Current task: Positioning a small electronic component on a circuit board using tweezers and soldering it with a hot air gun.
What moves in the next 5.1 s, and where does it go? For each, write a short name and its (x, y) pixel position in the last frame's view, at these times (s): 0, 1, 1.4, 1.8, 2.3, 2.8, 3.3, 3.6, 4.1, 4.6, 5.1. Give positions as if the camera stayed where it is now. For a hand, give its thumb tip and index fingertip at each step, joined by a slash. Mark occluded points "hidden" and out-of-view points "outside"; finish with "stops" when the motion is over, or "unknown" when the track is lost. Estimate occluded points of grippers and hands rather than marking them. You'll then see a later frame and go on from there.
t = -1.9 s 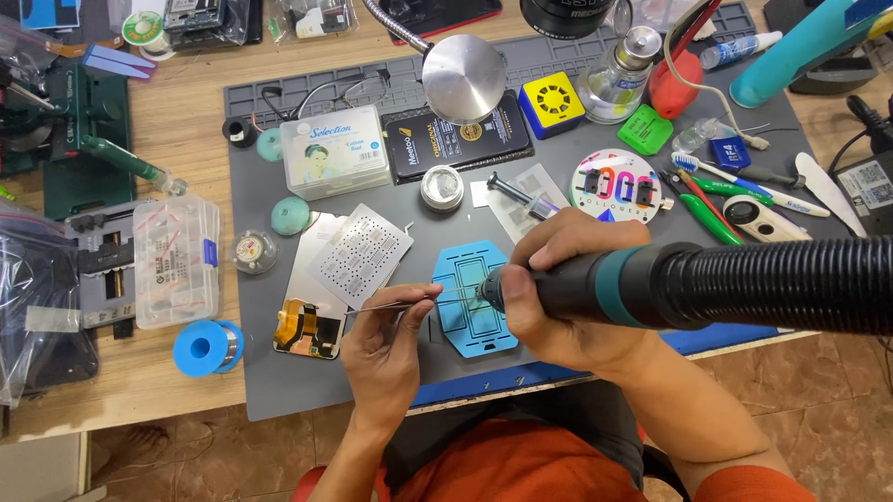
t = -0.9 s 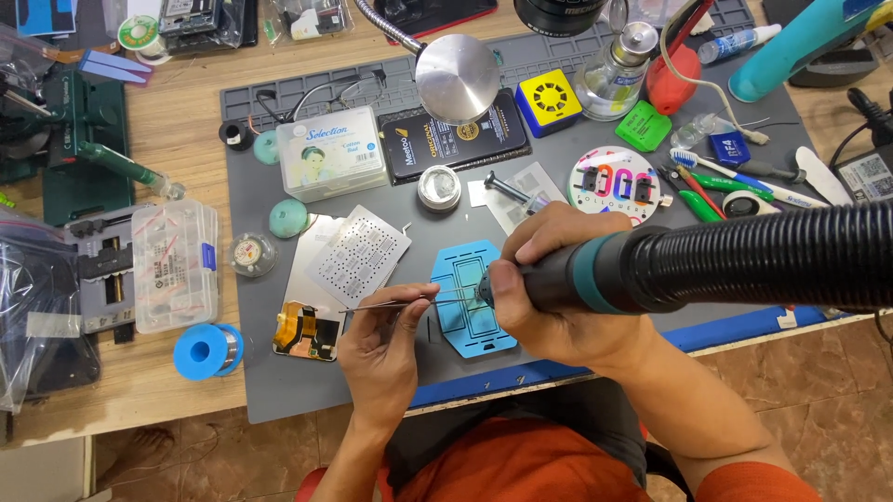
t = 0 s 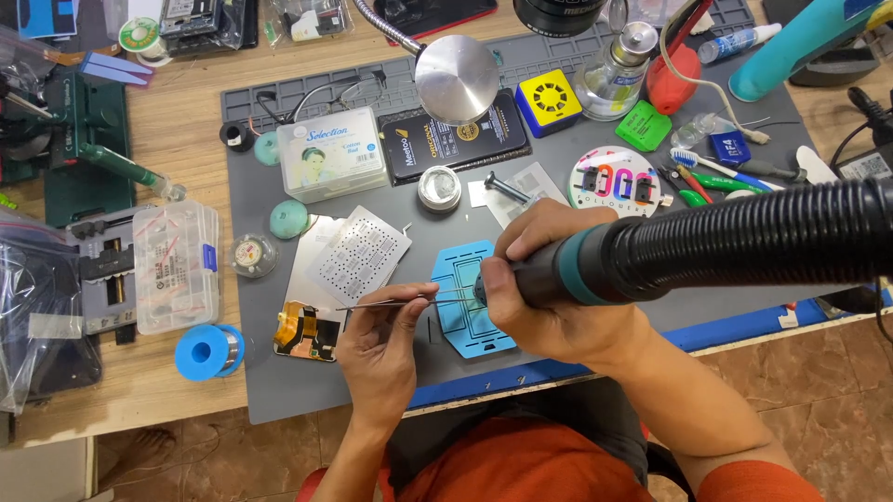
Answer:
black hot air gun with teal ring: (572, 269) (567, 260) (560, 252) (574, 248) (580, 248) (576, 246) (571, 248) stops

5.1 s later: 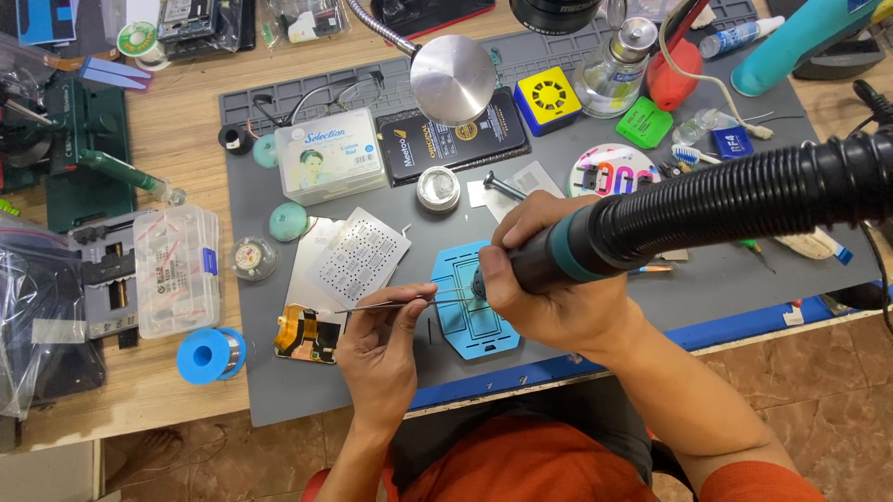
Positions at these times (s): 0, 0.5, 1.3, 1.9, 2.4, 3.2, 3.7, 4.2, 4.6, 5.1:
right hand: (484, 253)/(514, 236) (484, 253)/(512, 239) (488, 256)/(517, 238) (490, 258)/(521, 238) (500, 251)/(533, 231) (486, 255)/(514, 239) stops

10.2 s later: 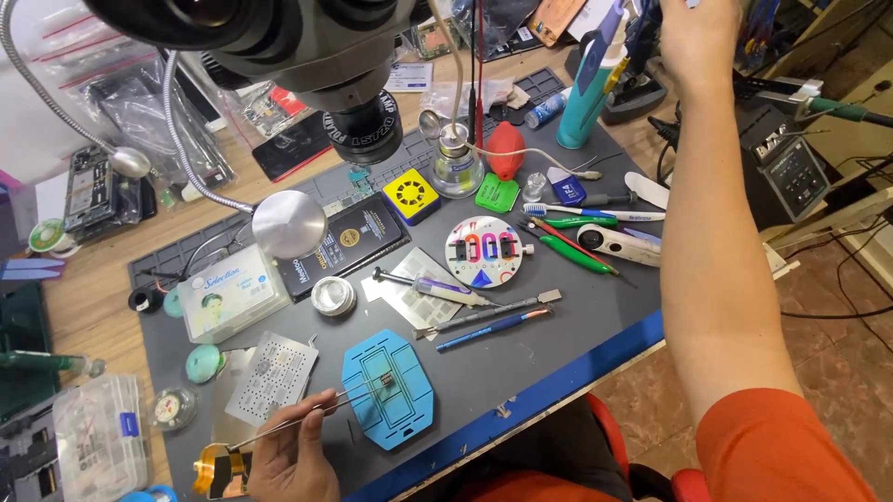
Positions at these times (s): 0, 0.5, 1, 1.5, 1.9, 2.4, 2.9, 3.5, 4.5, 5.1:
black hot air gun with teal ring: (656, 25) hidden hidden hidden hidden hidden (665, 99) stops
fine-tipped metal tweezers: (300, 417) (299, 427) (299, 430) (301, 428) (298, 429) (299, 423) (284, 382) (298, 350) (287, 354) (282, 333)
small electronic chip: (386, 379) (386, 379) (381, 376) (381, 375) (365, 353) (350, 339) (326, 294) (322, 264) (318, 264) (327, 248)
left hand: (315, 406)/(312, 402) (315, 421)/(310, 412) (316, 425)/(309, 416) (318, 424)/(310, 415) (315, 424)/(303, 413) (315, 426)/(299, 416) (300, 379)/(285, 366) (315, 350)/(298, 340) (301, 350)/(283, 340) (292, 332)/(281, 327)
right hand: outside (526, 278)/(521, 277) (420, 378)/(417, 356) (427, 368)/(425, 353) (426, 368)/(424, 353) (426, 368)/(423, 353) (428, 374)/(423, 360) (424, 382)/(419, 366) (425, 378)/(421, 367) (425, 368)/(420, 367)

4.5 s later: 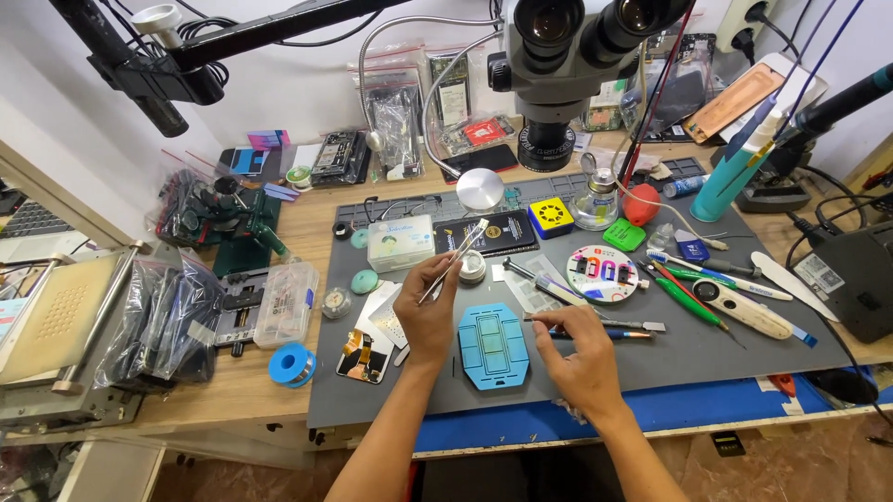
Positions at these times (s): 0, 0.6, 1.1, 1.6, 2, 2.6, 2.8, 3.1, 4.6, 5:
fine-tipped metal tweezers: (449, 268) (446, 259) (444, 264) (444, 268) (450, 272) (452, 271) (451, 270) (452, 269) (437, 270) (446, 299)
small electronic chip: (483, 224) (489, 220) (486, 222) (481, 224) (483, 224) (483, 224) (481, 224) (480, 223) (482, 235) (498, 274)
left hand: (460, 268)/(451, 257) (453, 259)/(445, 255) (452, 266)/(444, 255) (454, 270)/(447, 261) (461, 273)/(454, 265) (462, 276)/(455, 267) (462, 276)/(455, 264) (462, 276)/(455, 264) (445, 272)/(436, 263) (453, 304)/(442, 294)

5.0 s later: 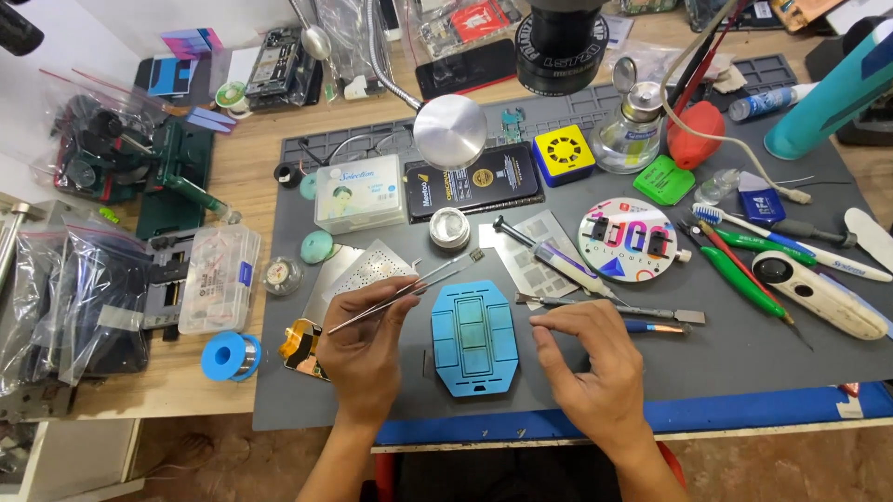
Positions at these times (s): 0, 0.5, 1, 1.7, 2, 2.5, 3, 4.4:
fine-tipped metal tweezers: (400, 297) (392, 328) (386, 325) (366, 317) (410, 386) (600, 358) (605, 295) (621, 322)
small electronic chip: (477, 254) (471, 308) stops
left hand: (412, 302)/(395, 289) (406, 335)/(377, 319) (402, 331)/(378, 311) (379, 321)/(360, 304) (419, 396)/(412, 371) (464, 402)/(442, 370) (406, 347)/(394, 317) (396, 348)/(392, 322)
right hand: (539, 330)/(536, 324) (536, 329)/(534, 323) (535, 327)/(533, 323) (536, 327)/(534, 322) (509, 368)/(511, 349) (560, 350)/(555, 323) (575, 296)/(569, 278) (613, 341)/(620, 298)

